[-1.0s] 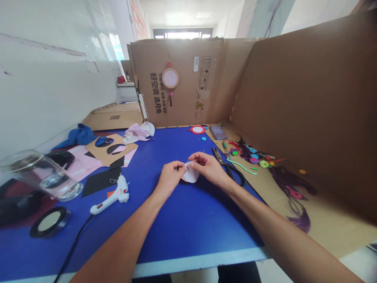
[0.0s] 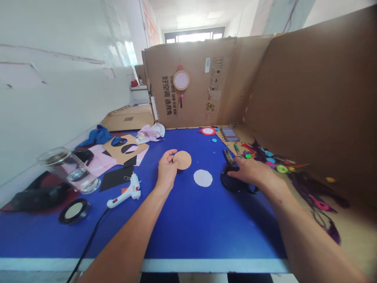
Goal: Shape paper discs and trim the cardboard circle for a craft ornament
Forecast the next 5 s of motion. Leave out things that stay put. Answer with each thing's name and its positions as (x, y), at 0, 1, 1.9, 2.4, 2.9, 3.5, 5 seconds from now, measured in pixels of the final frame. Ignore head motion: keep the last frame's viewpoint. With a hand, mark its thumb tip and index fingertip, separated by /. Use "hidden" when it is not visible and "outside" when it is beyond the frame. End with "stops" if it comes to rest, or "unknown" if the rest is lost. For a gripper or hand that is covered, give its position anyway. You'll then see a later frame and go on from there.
brown cardboard disc: (183, 160) (178, 161) (199, 163) (193, 158) (182, 150) stops
black-handled scissors: (232, 167) (226, 158) (217, 149) (215, 152) (209, 158) (203, 161) (201, 162)
left hand: (181, 161)/(177, 151) (179, 158)/(177, 156) (203, 158)/(200, 156) (197, 156)/(194, 153) (187, 148)/(184, 146) (186, 148)/(182, 147) (185, 148)/(181, 147)
right hand: (231, 171)/(235, 165) (226, 159)/(227, 149) (206, 159)/(209, 148) (207, 155)/(209, 159) (202, 161)/(204, 166) (198, 166)/(200, 170) (197, 167)/(199, 171)

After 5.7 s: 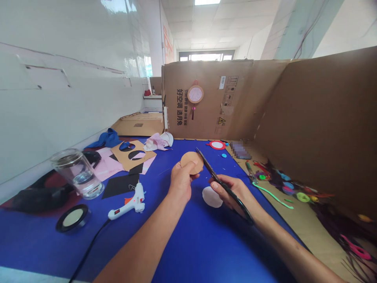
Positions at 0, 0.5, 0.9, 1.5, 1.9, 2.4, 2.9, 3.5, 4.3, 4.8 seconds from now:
black-handled scissors: (219, 181) (219, 180) (219, 180) (218, 180) (219, 180) (219, 181) (219, 182) (218, 182) (219, 181) (230, 170)
left hand: (198, 161)/(193, 159) (196, 159)/(192, 158) (198, 161)/(194, 158) (198, 162)/(194, 159) (198, 161)/(194, 159) (198, 162)/(194, 159) (198, 161)/(193, 159) (196, 162)/(192, 158) (195, 163)/(192, 158) (197, 157)/(201, 160)
right hand: (211, 185)/(210, 188) (211, 184)/(212, 188) (211, 184)/(212, 186) (211, 186)/(212, 188) (211, 186)/(212, 188) (210, 185)/(212, 189) (210, 185)/(213, 191) (210, 186)/(213, 192) (209, 185)/(214, 191) (219, 174)/(219, 171)

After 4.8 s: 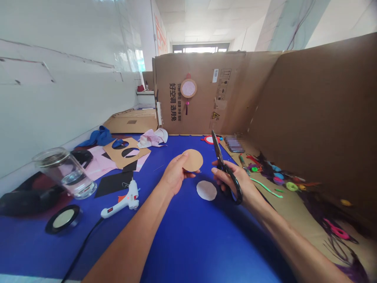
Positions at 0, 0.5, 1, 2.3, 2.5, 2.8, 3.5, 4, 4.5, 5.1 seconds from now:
brown cardboard disc: (192, 160) (207, 165) (208, 165) (200, 155) (201, 155) (210, 163) (210, 163) (210, 162) (210, 164) (205, 163)
black-handled scissors: (222, 164) (230, 160) (231, 159) (227, 160) (232, 158) stops
left hand: (190, 152)/(194, 155) (201, 157)/(209, 162) (205, 163)/(202, 164) (200, 161)/(193, 167) (201, 162)/(196, 168) (209, 168)/(204, 174) (214, 175)/(211, 176) (207, 166)/(203, 173) (210, 169)/(206, 173) (208, 167)/(206, 170)
right hand: (211, 168)/(212, 165) (215, 167)/(218, 158) (216, 166)/(219, 156) (216, 167)/(217, 158) (219, 164)/(221, 156) (219, 165)/(223, 155) (219, 166)/(222, 154) (218, 165)/(221, 155) (219, 166)/(221, 155) (222, 162)/(222, 154)

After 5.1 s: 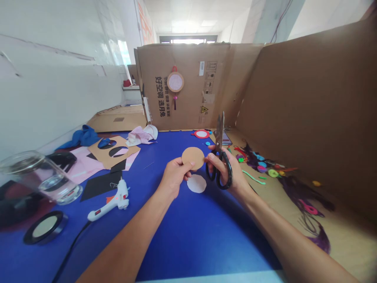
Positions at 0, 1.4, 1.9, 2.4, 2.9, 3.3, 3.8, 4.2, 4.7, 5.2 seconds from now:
brown cardboard disc: (193, 158) (187, 154) (199, 166) (200, 167) (199, 163) (196, 161) (196, 168) (198, 171) (196, 170) (196, 168)
black-handled scissors: (219, 152) (219, 153) (217, 152) (220, 152) (221, 151) (218, 153) (213, 156) stops
left hand: (196, 162)/(194, 165) (190, 159)/(189, 162) (202, 172)/(201, 172) (201, 171)/(198, 174) (195, 163)/(194, 168) (189, 159)/(189, 161) (191, 161)/(190, 164) (198, 167)/(196, 172) (194, 163)/(192, 165) (196, 162)/(195, 165)
right hand: (208, 156)/(209, 148) (207, 157)/(208, 150) (203, 163)/(208, 150) (206, 160)/(211, 148) (207, 160)/(212, 148) (204, 163)/(209, 150) (201, 166)/(203, 154) stops

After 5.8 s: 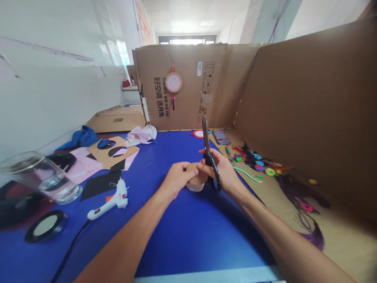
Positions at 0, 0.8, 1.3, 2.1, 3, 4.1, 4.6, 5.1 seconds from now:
brown cardboard disc: (196, 173) (199, 163) (196, 161) (192, 165) (197, 163) (197, 163) (195, 166) (198, 161)
black-handled scissors: (209, 156) (218, 150) (216, 150) (210, 155) (214, 152) (212, 154) (208, 155) (216, 151)
left hand: (200, 170)/(199, 173) (195, 168)/(192, 171) (189, 162)/(190, 164) (199, 165)/(198, 164) (191, 163)/(190, 165) (191, 162)/(190, 165) (194, 163)/(190, 169) (185, 160)/(186, 162)
right hand: (198, 168)/(200, 154) (205, 159)/(209, 147) (203, 161)/(208, 148) (197, 167)/(201, 154) (202, 163)/(205, 150) (200, 165)/(203, 151) (199, 168)/(201, 154) (203, 163)/(206, 150)

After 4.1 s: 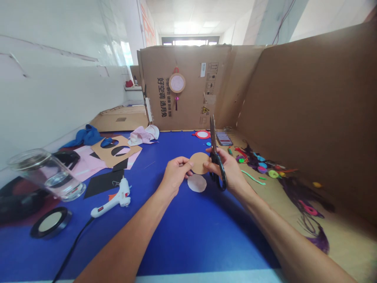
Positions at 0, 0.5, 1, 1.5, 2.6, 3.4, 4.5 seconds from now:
brown cardboard disc: (200, 164) (197, 166) (201, 161) (208, 156) (196, 172) (201, 168) (183, 159)
black-handled scissors: (215, 154) (212, 155) (219, 152) (226, 151) (210, 158) (213, 159) (210, 162)
left hand: (194, 162)/(193, 165) (197, 164)/(193, 169) (188, 160)/(188, 162) (198, 172)/(199, 168) (199, 172)/(198, 171) (190, 175)/(203, 163) (184, 161)/(183, 162)
right hand: (204, 165)/(206, 151) (202, 168)/(204, 154) (206, 163)/(210, 150) (214, 157)/(218, 148) (200, 170)/(201, 158) (205, 164)/(205, 156) (201, 169)/(204, 159)

